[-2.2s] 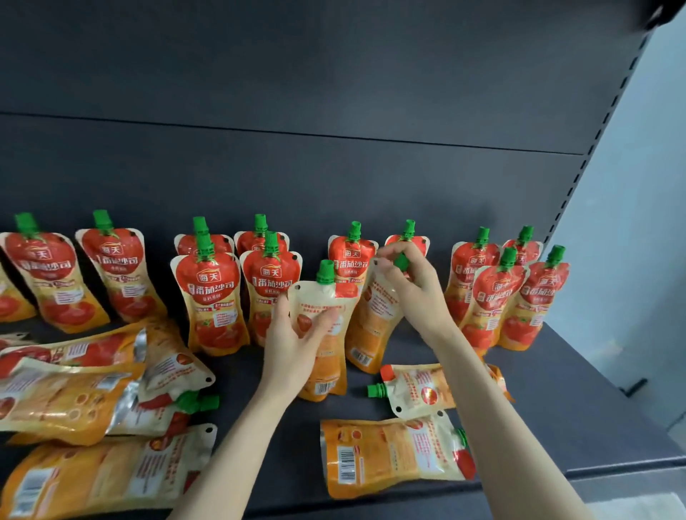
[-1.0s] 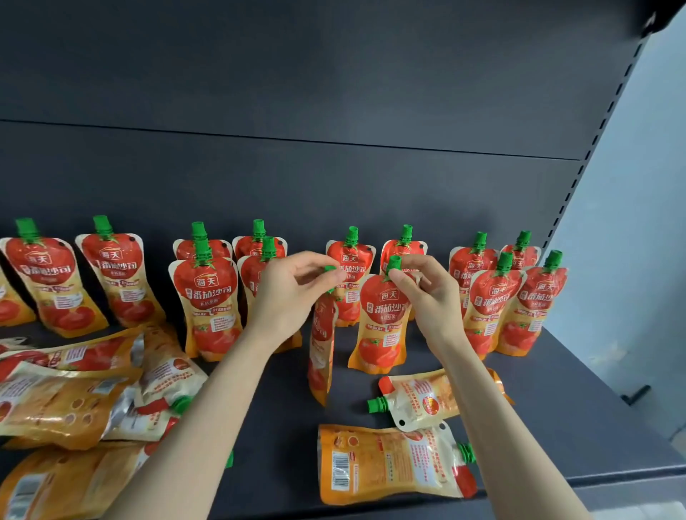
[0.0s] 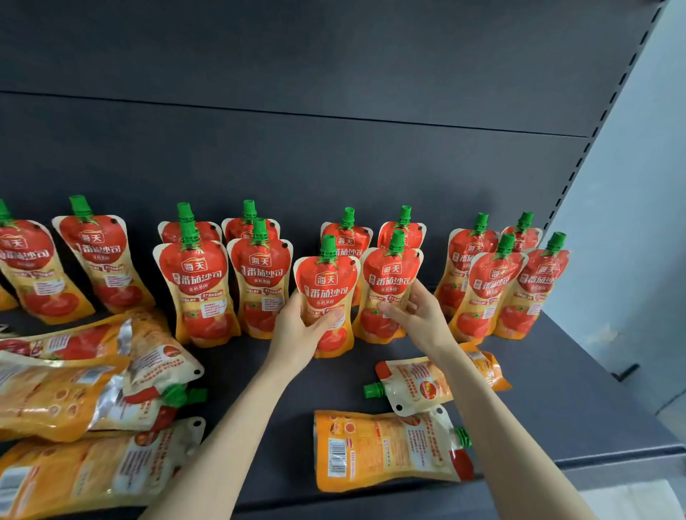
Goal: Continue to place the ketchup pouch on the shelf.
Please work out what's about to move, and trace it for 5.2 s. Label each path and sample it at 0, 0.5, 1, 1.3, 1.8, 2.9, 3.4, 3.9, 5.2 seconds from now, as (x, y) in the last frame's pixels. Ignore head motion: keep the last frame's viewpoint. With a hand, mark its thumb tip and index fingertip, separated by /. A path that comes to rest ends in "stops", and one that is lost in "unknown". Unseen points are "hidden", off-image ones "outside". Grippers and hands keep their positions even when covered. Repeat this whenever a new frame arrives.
ketchup pouch with green cap: (390, 447) (390, 447) (425, 455) (424, 446) (462, 403) (420, 344) (417, 334) (415, 333) (416, 352)
ketchup pouch with green cap: (435, 381) (435, 381) (473, 399) (494, 398) (522, 374) (509, 346) (490, 333) (489, 329) (489, 341)
left hand: (341, 308)/(325, 285) (365, 381)/(348, 352) (481, 511)/(392, 410) (464, 485)/(398, 453) (495, 364)/(474, 366) (439, 375)/(423, 346) (433, 373)/(409, 345) (432, 372)/(402, 346) outside
right hand: (380, 301)/(384, 279) (420, 356)/(423, 334) (474, 416)/(468, 376) (506, 405)/(497, 398) (519, 367)/(504, 368) (496, 369)/(504, 338) (487, 378)/(491, 338) (488, 375)/(491, 336) (89, 486)/(94, 468)

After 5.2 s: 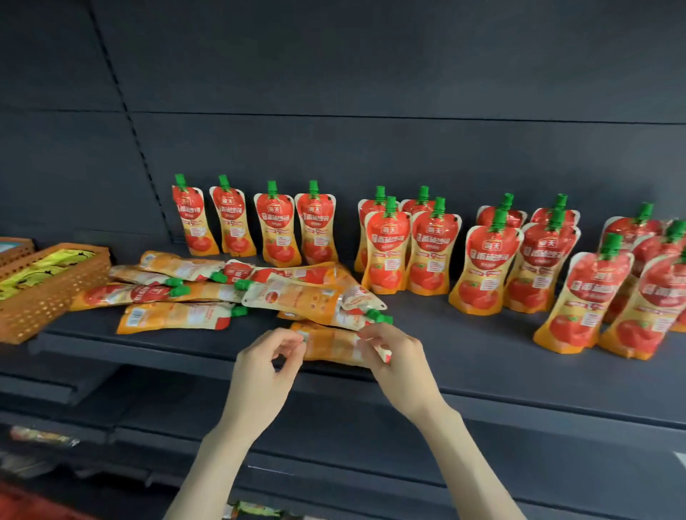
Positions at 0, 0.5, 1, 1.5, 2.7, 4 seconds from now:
ketchup pouch with green cap: (293, 297) (300, 298) (307, 288) (313, 277) (490, 298) (498, 286)
ketchup pouch with green cap: (295, 276) (295, 276) (295, 276) (261, 277) (443, 298) (438, 284)
left hand: (303, 349)/(308, 342) (277, 285)/(266, 272) (275, 274)/(266, 243) (260, 275)/(257, 247) (466, 252)/(450, 241) (451, 288)/(436, 264)
right hand: (360, 338)/(356, 332) (296, 287)/(307, 276) (300, 283)/(315, 273) (305, 273)/(318, 268) (483, 295)/(470, 287) (487, 308)/(500, 285)

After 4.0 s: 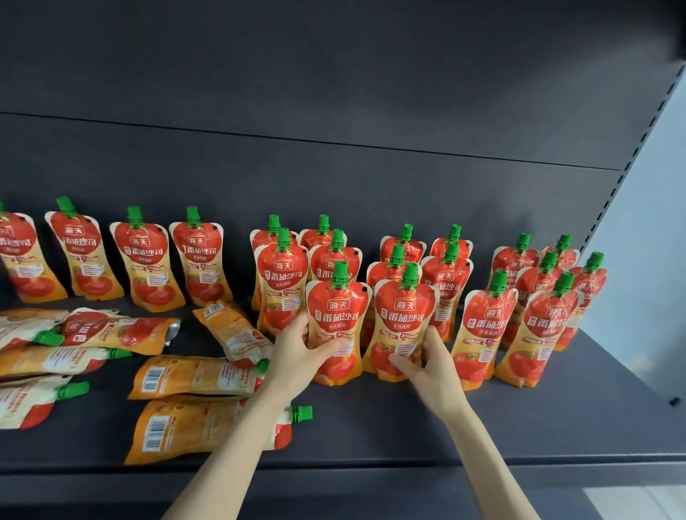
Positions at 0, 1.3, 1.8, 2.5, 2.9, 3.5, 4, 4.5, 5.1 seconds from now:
ketchup pouch with green cap: (120, 331) (120, 331) (132, 332) (119, 337) (105, 312) (98, 294) (141, 285) (148, 286) (140, 285)
ketchup pouch with green cap: (236, 333) (236, 333) (231, 325) (209, 320) (183, 297) (179, 294) (192, 286) (192, 286) (183, 284)
left hand: (349, 336)/(332, 308) (137, 343)/(136, 330) (133, 330)/(129, 307) (100, 345)/(112, 321) (92, 311)/(107, 281) (123, 263)/(113, 223) (155, 269)/(151, 248) (153, 297)/(149, 270) (143, 299)/(124, 274)
right hand: (390, 353)/(402, 326) (205, 340)/(214, 326) (217, 340)/(239, 318) (214, 340)/(221, 317) (192, 293)/(196, 278) (170, 289)/(194, 261) (184, 294)/(213, 262) (193, 298)/(216, 275) (190, 300)/(220, 278)

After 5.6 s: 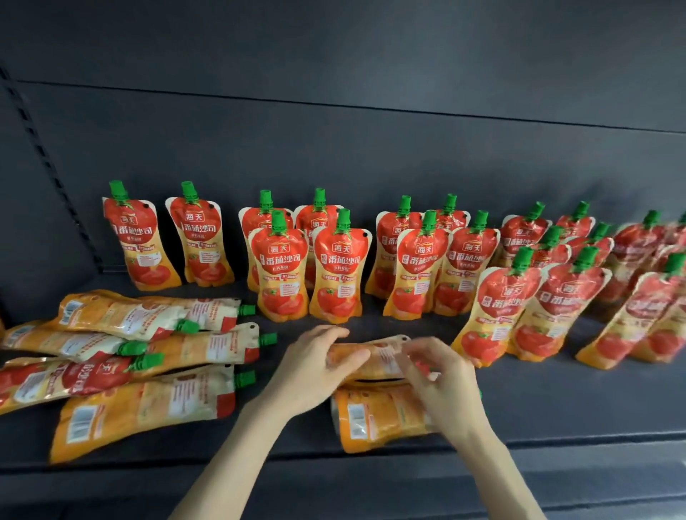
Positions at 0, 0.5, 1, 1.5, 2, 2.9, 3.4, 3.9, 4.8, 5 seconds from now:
ketchup pouch with green cap: (377, 359) (368, 383) (358, 393) (348, 366) (347, 334) (353, 358) (348, 347) (340, 322) stops
ketchup pouch with green cap: (394, 413) (408, 442) (404, 445) (432, 383) (418, 346) (414, 349) (413, 342) (407, 313) (408, 308) (413, 310)
left hand: (367, 348)/(352, 323) (395, 412)/(356, 390) (397, 427)/(342, 400) (379, 376)/(346, 354) (371, 337)/(348, 308) (379, 334)/(355, 296) (365, 348)/(335, 314) (355, 342)/(328, 320) (342, 356)/(308, 328) (327, 380)/(316, 363)
right hand: (397, 355)/(398, 352) (423, 433)/(416, 390) (405, 428)/(438, 361) (434, 345)/(437, 336) (417, 324)/(418, 302) (410, 326)/(413, 306) (404, 343)/(412, 317) (398, 339)/(415, 312) (410, 341)/(429, 307) (416, 356)/(415, 340)

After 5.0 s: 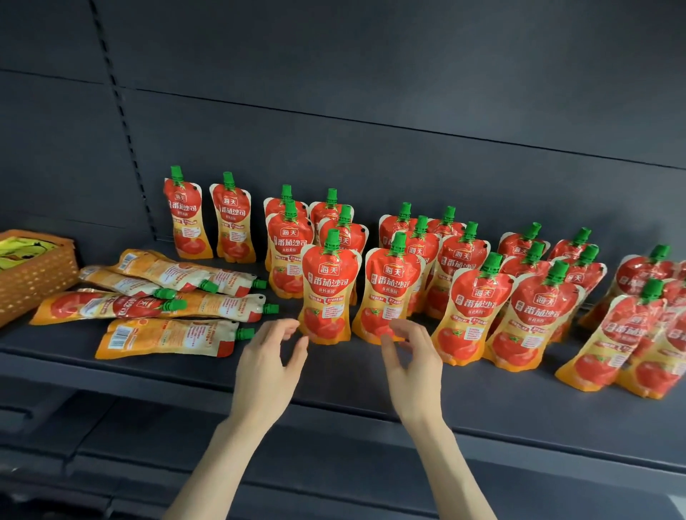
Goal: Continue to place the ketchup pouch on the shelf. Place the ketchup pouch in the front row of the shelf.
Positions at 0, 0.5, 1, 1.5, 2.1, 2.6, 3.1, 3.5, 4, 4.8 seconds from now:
ketchup pouch with green cap: (161, 270) (161, 270) (158, 265) (168, 273) (157, 261) (157, 229) (147, 229) (155, 227) (169, 232) (174, 235)
ketchup pouch with green cap: (218, 280) (218, 280) (204, 274) (227, 279) (212, 270) (178, 241) (173, 230) (186, 229) (215, 237) (221, 240)
left hand: (305, 339)/(298, 325) (158, 298)/(158, 290) (176, 267)/(184, 256) (171, 272)/(181, 257) (158, 262)/(170, 249) (160, 211)/(171, 212) (155, 203)/(176, 198) (156, 201)/(170, 200) (173, 228)/(176, 215) (176, 239)/(182, 221)
right hand: (384, 334)/(386, 321) (233, 304)/(230, 295) (201, 264)/(213, 260) (215, 276)/(239, 265) (195, 268)/(222, 256) (185, 221)/(203, 202) (182, 200)/(196, 196) (188, 192)/(200, 195) (210, 226)/(232, 211) (216, 250)/(236, 226)

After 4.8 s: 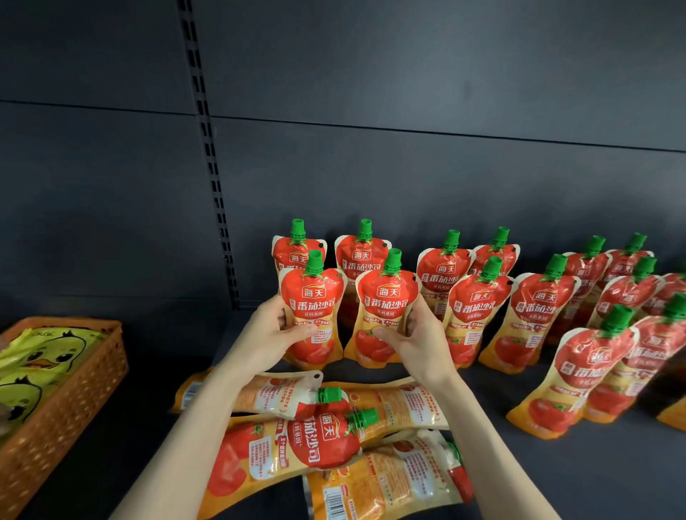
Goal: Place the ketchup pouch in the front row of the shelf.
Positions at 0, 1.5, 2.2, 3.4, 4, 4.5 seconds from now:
ketchup pouch with green cap: (384, 478) (384, 478) (432, 504) (453, 459) (461, 462) (477, 424)
ketchup pouch with green cap: (391, 405) (391, 405) (391, 405) (388, 402) (385, 387) (392, 350)
left hand: (319, 322)/(315, 293) (394, 494)/(375, 468) outside/(398, 451) (411, 408)/(392, 375) (414, 404)/(399, 380) (417, 375)/(386, 349)
right hand: (373, 328)/(386, 290) (434, 475)/(420, 439) (482, 506)/(485, 484) (481, 427)/(479, 409) (488, 429)/(482, 405) (500, 402)/(497, 381)

